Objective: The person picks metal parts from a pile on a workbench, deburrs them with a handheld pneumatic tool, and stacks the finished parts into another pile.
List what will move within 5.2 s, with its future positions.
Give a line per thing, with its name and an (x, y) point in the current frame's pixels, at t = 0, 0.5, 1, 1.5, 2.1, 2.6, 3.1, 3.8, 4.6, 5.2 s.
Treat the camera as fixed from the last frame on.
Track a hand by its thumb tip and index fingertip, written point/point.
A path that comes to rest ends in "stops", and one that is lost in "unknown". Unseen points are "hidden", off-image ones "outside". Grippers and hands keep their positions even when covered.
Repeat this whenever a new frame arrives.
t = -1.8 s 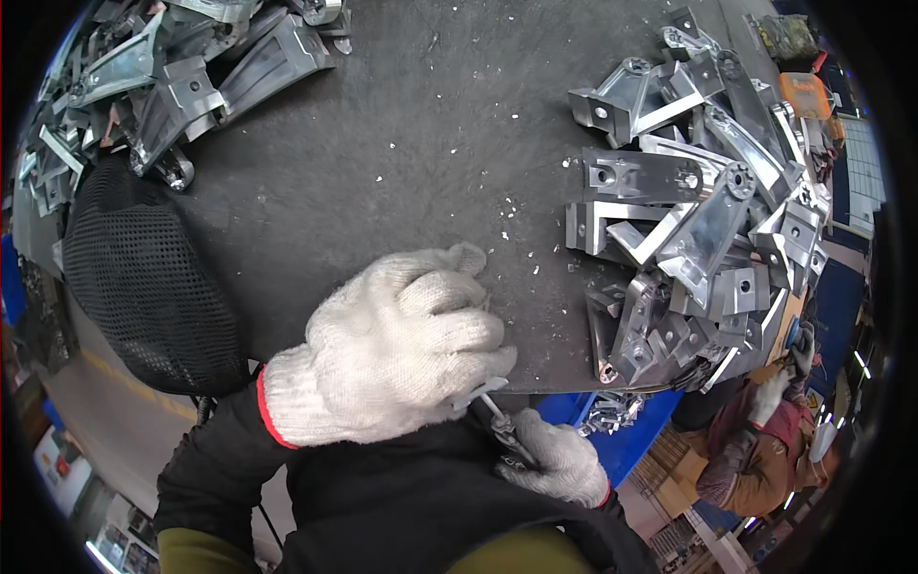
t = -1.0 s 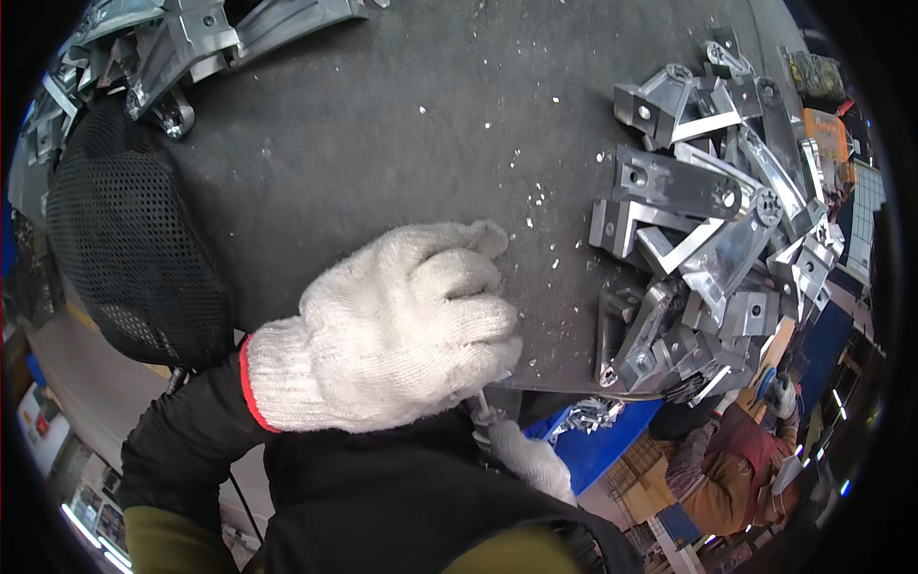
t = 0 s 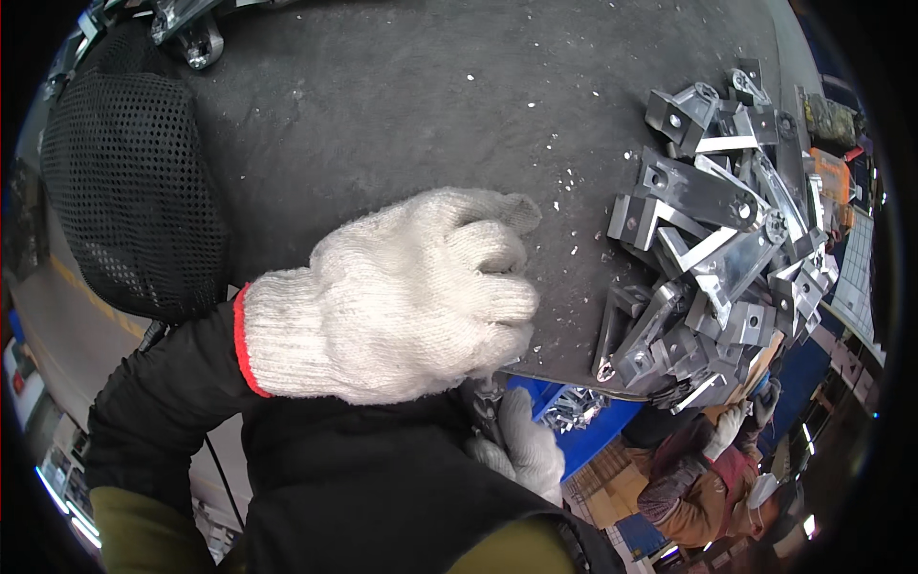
pneumatic deburring tool: (486, 402) (475, 408) (500, 428) (499, 370) (498, 361) (524, 339) (543, 312) (501, 382) (501, 415) (495, 418)
tapered aluminium bracket: (502, 307) (490, 311) (457, 308) (429, 258) (478, 345) (833, 323) hidden hidden hidden hidden
tapered aluminium bracket: hidden hidden hidden outside outside outside outside (474, 268) (478, 324) (476, 322)
left hand: (464, 365)/(507, 333) (458, 361)/(501, 336) (439, 380)/(487, 269) (432, 333)/(466, 286) (425, 425)/(456, 287) (820, 341)/(839, 330) outside (378, 330)/(417, 231) (446, 387)/(523, 332) (452, 359)/(515, 334)
right hand: (470, 448)/(479, 390) (447, 457)/(477, 369) (471, 469)/(521, 406) (466, 418)/(509, 360) (472, 410)/(502, 353) (476, 371)/(541, 292) (495, 380)/(557, 294) (469, 418)/(499, 368) (473, 448)/(488, 402) (479, 453)/(492, 412)

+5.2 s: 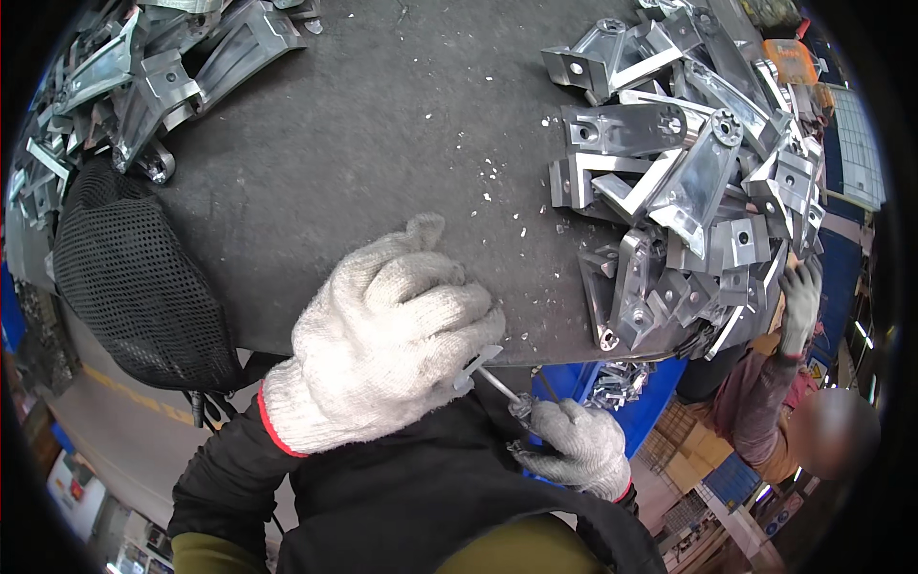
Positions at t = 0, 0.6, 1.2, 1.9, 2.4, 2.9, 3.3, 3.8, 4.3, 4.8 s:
pneumatic deburring tool: (526, 413) (493, 411) (498, 413) (504, 413) (540, 422) (526, 377) (522, 374) (457, 385) (445, 398) (492, 365)
tapered aluminium bracket: (459, 327) (459, 322) (467, 320) (468, 326) (438, 343) (403, 408) (386, 295) (354, 299) (367, 308) (423, 193)
left hand: (452, 367)/(497, 328) (443, 366)/(485, 327) (436, 364)/(478, 327) (435, 377)/(491, 328) (419, 382)/(471, 325) (323, 331)/(441, 317) (354, 307)/(315, 178) (341, 324)/(347, 282) (341, 319)/(355, 298) (395, 215)/(420, 184)
right hand: (519, 451)/(521, 409) (487, 461)/(469, 419) (495, 443)/(483, 417) (504, 458)/(493, 413) (513, 468)/(538, 410) (504, 419)/(541, 352) (500, 417)/(534, 351) (456, 450)/(464, 351) (436, 459)/(469, 348) (479, 433)/(494, 343)

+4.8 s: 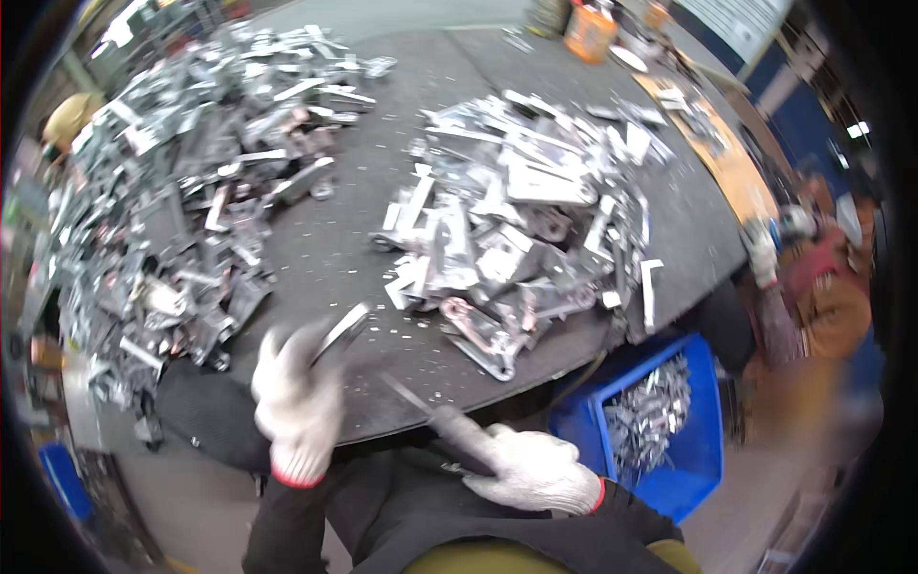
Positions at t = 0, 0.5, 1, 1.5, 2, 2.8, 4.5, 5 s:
pneumatic deburring tool: (449, 425) (459, 364) (449, 372) (476, 392) (484, 430) (470, 461) (469, 373) (460, 359)
tapered aluminium bracket: (301, 179) (301, 179) (313, 203) (386, 380) (358, 390) (405, 421) (534, 91) hidden
left hand: (333, 346)/(330, 328) (453, 110)/(458, 91) (319, 211)/(308, 184) (384, 407)/(384, 389) (349, 401)/(314, 352) (402, 438)/(419, 399) (549, 149)/(574, 126) (261, 293)/(250, 256)
right hand: (465, 478)/(443, 409) (458, 426)/(459, 341) (456, 427)/(444, 356) (480, 446)/(475, 373) (495, 474)/(479, 420) (482, 511)/(460, 437) (457, 417)/(460, 335) (467, 421)/(457, 342)

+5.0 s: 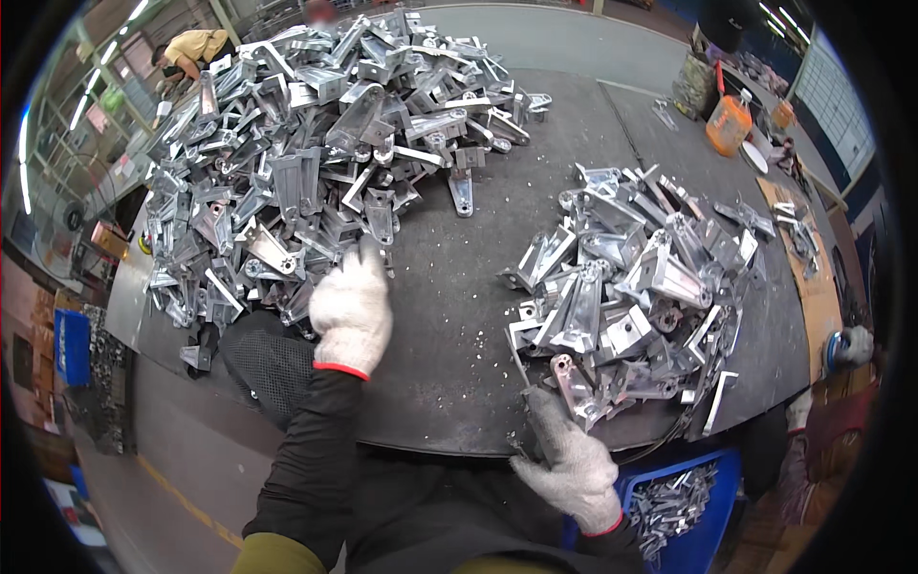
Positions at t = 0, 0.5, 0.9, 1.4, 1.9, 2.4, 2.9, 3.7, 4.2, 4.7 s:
pneumatic deburring tool: (534, 409) (534, 412) (530, 472) (542, 484) (517, 499) (490, 494) (515, 508) (521, 511) (514, 510) (511, 504)
tapered aluminium bracket: (339, 284) (430, 361) (444, 388) (472, 406) (462, 442) (458, 446) (463, 440) (469, 437) (460, 435) (461, 437)
left hand: (364, 286)/(364, 249) (436, 377)/(426, 296) (448, 455)/(436, 432) (493, 425)/(487, 376) (447, 474)/(484, 433) (453, 469)/(486, 436) (460, 468)/(486, 439) stops
right hand: (518, 465)/(537, 393) (519, 466)/(536, 399) (519, 507)/(527, 458) (531, 527)/(543, 475) (516, 530)/(508, 488) (486, 534)/(476, 497) (492, 540)/(497, 512) (500, 547)/(503, 497) (491, 546)/(499, 490) (486, 540)/(523, 476)

